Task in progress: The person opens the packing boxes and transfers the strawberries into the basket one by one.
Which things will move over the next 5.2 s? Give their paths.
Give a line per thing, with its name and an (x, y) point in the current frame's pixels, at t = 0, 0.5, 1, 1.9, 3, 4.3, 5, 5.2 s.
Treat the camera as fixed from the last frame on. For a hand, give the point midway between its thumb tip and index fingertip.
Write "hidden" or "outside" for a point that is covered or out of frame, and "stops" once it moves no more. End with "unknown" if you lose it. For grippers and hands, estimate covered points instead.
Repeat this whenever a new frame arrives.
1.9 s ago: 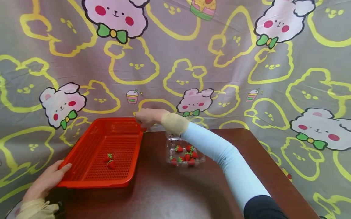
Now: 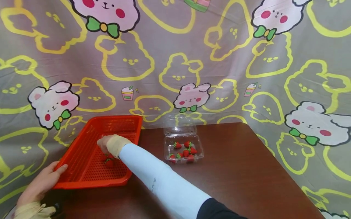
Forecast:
right hand: (107, 153) (105, 152) (101, 135) (143, 119) (176, 142) (177, 148) stops

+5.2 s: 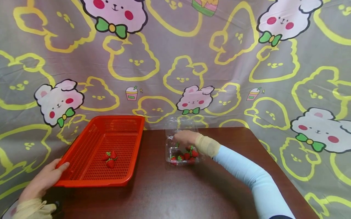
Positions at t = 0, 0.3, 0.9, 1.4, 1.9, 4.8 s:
red strawberry: (179, 145) (179, 140) (173, 128) (158, 124) (140, 128) hidden
right hand: (179, 147) (177, 143) (169, 132) (155, 128) (137, 132) (108, 140)

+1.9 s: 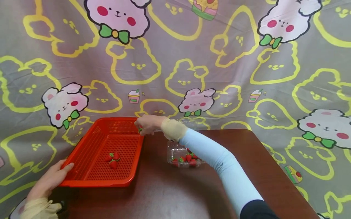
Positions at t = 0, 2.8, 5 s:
red strawberry: (141, 130) hidden (121, 145)
right hand: (139, 133) (111, 142) (169, 128)

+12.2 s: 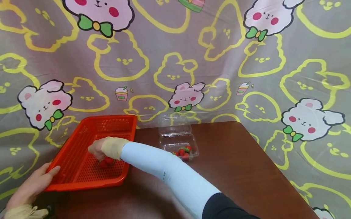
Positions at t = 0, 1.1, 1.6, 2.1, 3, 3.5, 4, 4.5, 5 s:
red strawberry: hidden (167, 157) (167, 157) (167, 157) (167, 157) (167, 157) (166, 156) (167, 154) (167, 148)

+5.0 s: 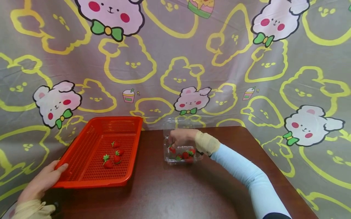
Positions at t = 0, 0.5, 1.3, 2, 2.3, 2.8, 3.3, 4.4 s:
red strawberry: (172, 150) (170, 140) (150, 128) (120, 138) (118, 150) (123, 154) (125, 155) (126, 154)
right hand: (175, 147) (170, 138) (149, 126) (120, 136) (115, 145) (118, 152) (120, 153) (120, 136)

